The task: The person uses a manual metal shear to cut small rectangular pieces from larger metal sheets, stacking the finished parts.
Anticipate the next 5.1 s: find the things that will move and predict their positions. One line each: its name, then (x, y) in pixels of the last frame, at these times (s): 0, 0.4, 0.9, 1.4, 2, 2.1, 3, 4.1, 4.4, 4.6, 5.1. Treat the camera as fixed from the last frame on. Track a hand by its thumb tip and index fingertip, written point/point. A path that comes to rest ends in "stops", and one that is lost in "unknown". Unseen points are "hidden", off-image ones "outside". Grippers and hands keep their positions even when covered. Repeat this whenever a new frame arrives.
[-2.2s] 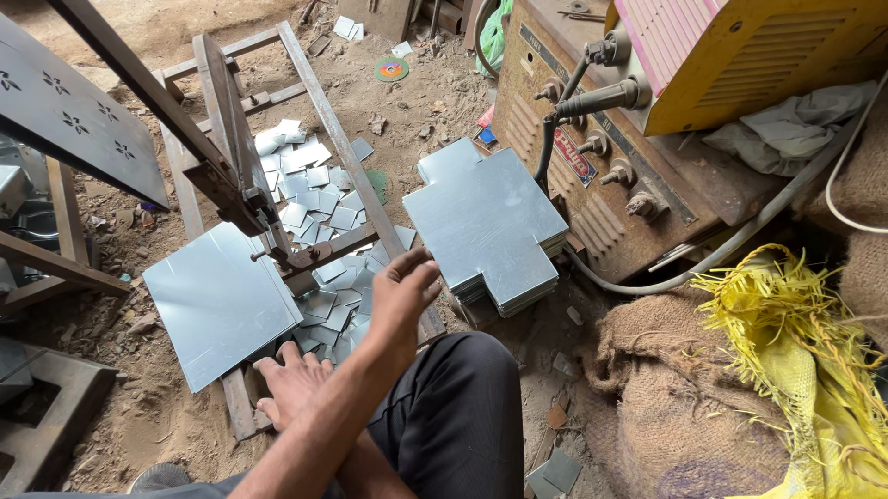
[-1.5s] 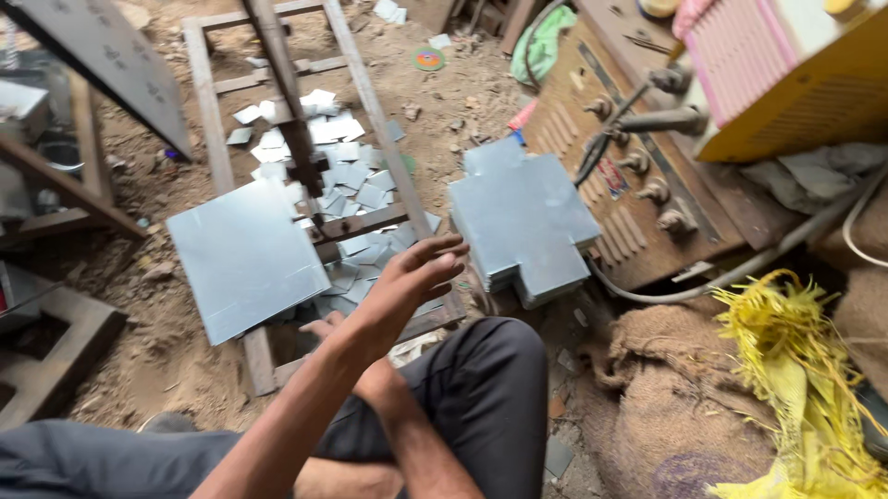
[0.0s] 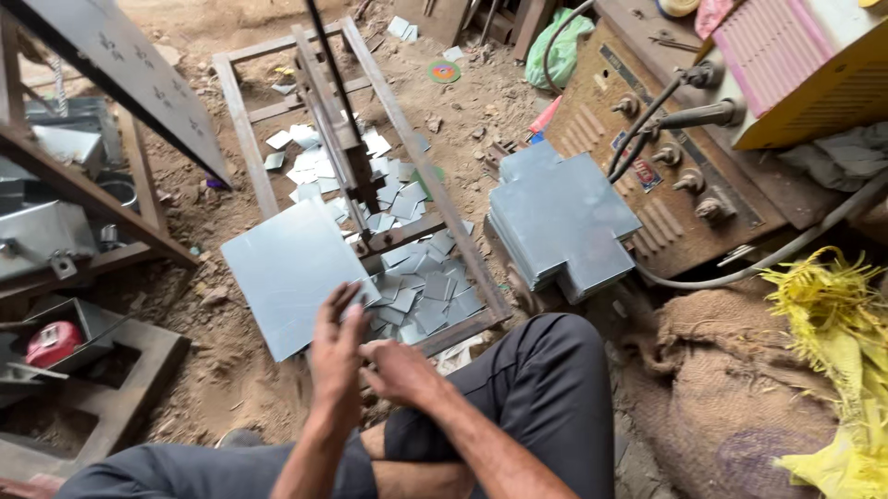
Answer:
stack of cross-shaped metal plates: (563, 218) (563, 218) (569, 221) (563, 223) (577, 219) (583, 218) (596, 213) (568, 218) (572, 220) (572, 220) (562, 224)
left hand: (350, 305)/(342, 283) (448, 239)/(452, 253) (487, 216)/(514, 219) (467, 221)/(507, 224) (483, 206)/(508, 210) (484, 201)/(515, 206) (485, 163)/(540, 113) (495, 187)/(540, 158) (484, 189)/(567, 148) (521, 151)/(505, 126) (541, 141)/(513, 151)
right hand: (366, 375)/(362, 357) (362, 358)/(358, 343) (359, 364)/(355, 345) (358, 371)/(356, 345) (355, 380)/(353, 345) (352, 381)/(350, 346) (632, 293)/(668, 252) (569, 277)/(649, 223) (567, 294)/(658, 228) (670, 271)/(637, 294) (650, 272)/(611, 258)

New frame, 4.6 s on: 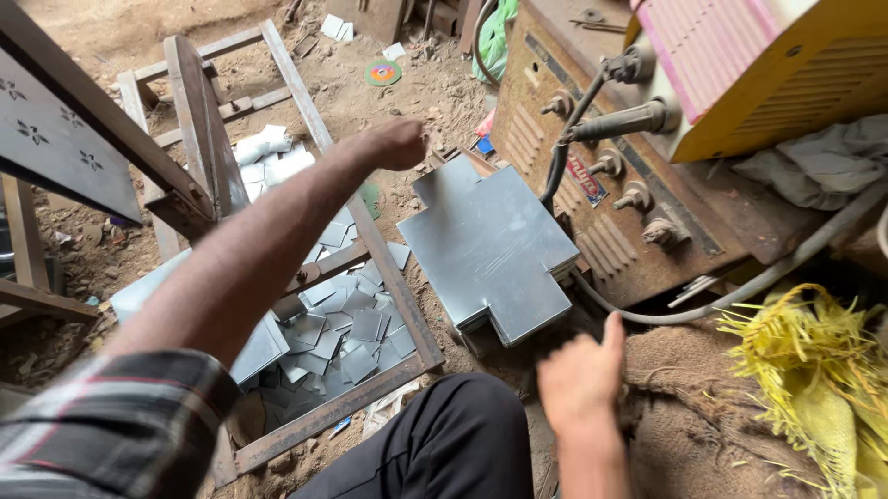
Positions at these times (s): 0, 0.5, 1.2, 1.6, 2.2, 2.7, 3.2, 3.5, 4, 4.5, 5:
green grinding disc: (366, 198) (366, 198) (366, 198) (366, 198) (366, 198) (366, 198) (366, 198) (366, 198) (366, 198) (366, 198) (372, 179)
left hand: (433, 160)/(420, 129) (457, 146)/(436, 157) (407, 126)/(408, 147) (98, 430)/(132, 400) (166, 416)/(179, 400) (180, 409)/(180, 403) (213, 415)/(144, 374) (233, 401)/(205, 359) (248, 380)/(184, 352) (264, 355)/(201, 330) (298, 362)/(243, 336)
right hand: (612, 309)/(583, 328) (592, 307)/(551, 285) (620, 297)/(564, 301) (553, 315)/(525, 284) (267, 432)/(273, 384) (270, 428)/(278, 393) (273, 435)/(282, 398) (275, 431)/(284, 396) (316, 359)/(330, 337) (382, 181)/(376, 165) (388, 180)/(395, 173)

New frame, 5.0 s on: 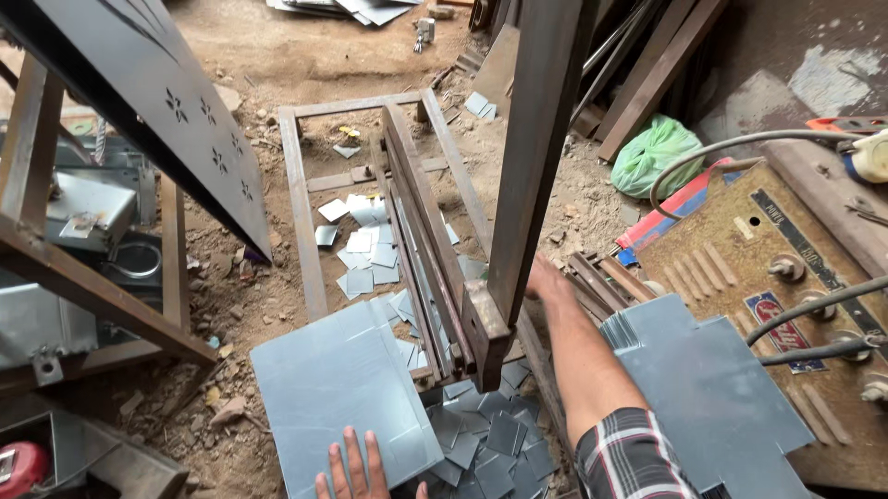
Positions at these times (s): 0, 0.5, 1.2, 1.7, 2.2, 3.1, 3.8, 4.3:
green grinding disc: (509, 277) (533, 258) (515, 281) (828, 123) (880, 203) outside stops
left hand: (418, 475)/(369, 434) (412, 482)/(356, 440) (411, 494)/(350, 451) (401, 486)/(352, 442) (409, 498)/(352, 451) outside outside outside
right hand: (517, 271)/(523, 264) (534, 252)/(539, 242) (517, 268)/(526, 268) (790, 145)/(813, 146) (836, 221)/(867, 214) outside outside outside

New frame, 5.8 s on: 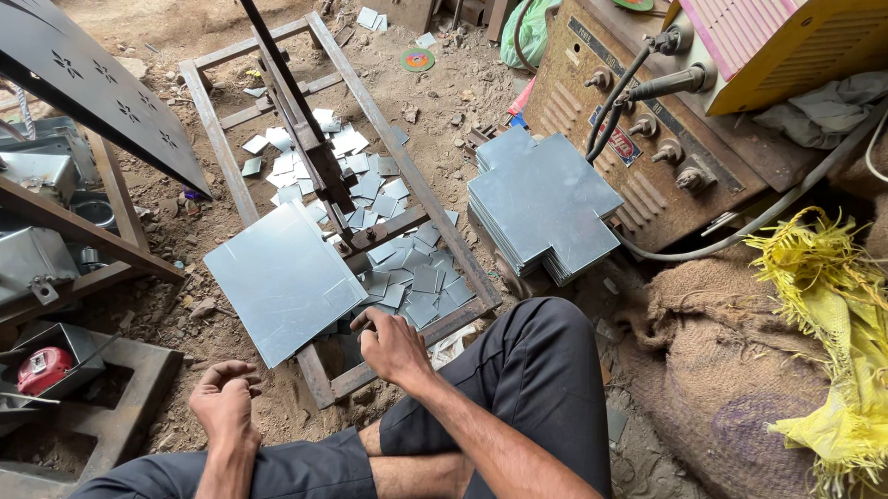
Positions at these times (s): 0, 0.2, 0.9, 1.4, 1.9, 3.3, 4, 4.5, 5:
left hand: (242, 383)/(244, 365) (245, 383)/(249, 373) (316, 388)/(345, 378) (328, 392)/(386, 405) (219, 347)/(233, 359) (275, 356)/(261, 344) (271, 354)/(261, 349) (266, 348)/(272, 358) (262, 346)/(266, 362)
right hand: (370, 336)/(359, 329) (368, 336)/(357, 329) (356, 348)/(304, 302) (341, 416)/(243, 347) (366, 308)/(370, 315) (369, 336)/(365, 291) (360, 327)/(369, 285) (364, 314)/(368, 289) (363, 331)/(364, 289)

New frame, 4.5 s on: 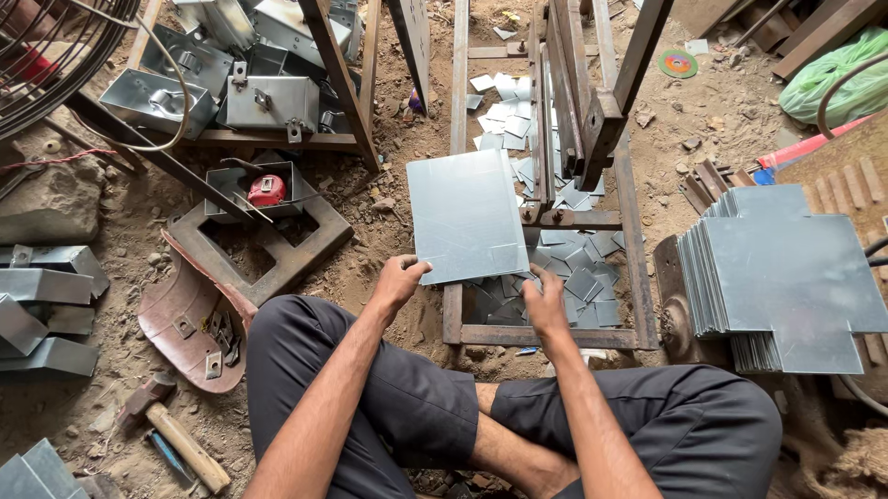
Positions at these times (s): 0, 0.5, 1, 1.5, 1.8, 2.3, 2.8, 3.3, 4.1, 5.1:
stack of square metal sheets: (466, 216) (468, 214) (466, 217) (469, 217) (467, 216) (465, 216) (482, 217) (491, 220) (484, 220) (483, 217)
left hand: (428, 265)/(425, 276) (427, 262)/(421, 276) (424, 259)/(418, 275) (421, 258)/(422, 266) (422, 268)/(422, 266) (422, 269)/(414, 261) (425, 260)/(415, 260) (422, 258)/(419, 258) (422, 258)/(416, 252) (423, 249)/(430, 248)
right hand: (523, 286)/(533, 265) (511, 299)/(530, 263) (520, 286)/(523, 262) (508, 301)/(517, 265) (505, 303)/(519, 263) (502, 309)/(516, 264) (513, 290)/(524, 286) (508, 303)/(527, 266) (508, 312)/(520, 266) (506, 305)/(531, 263)

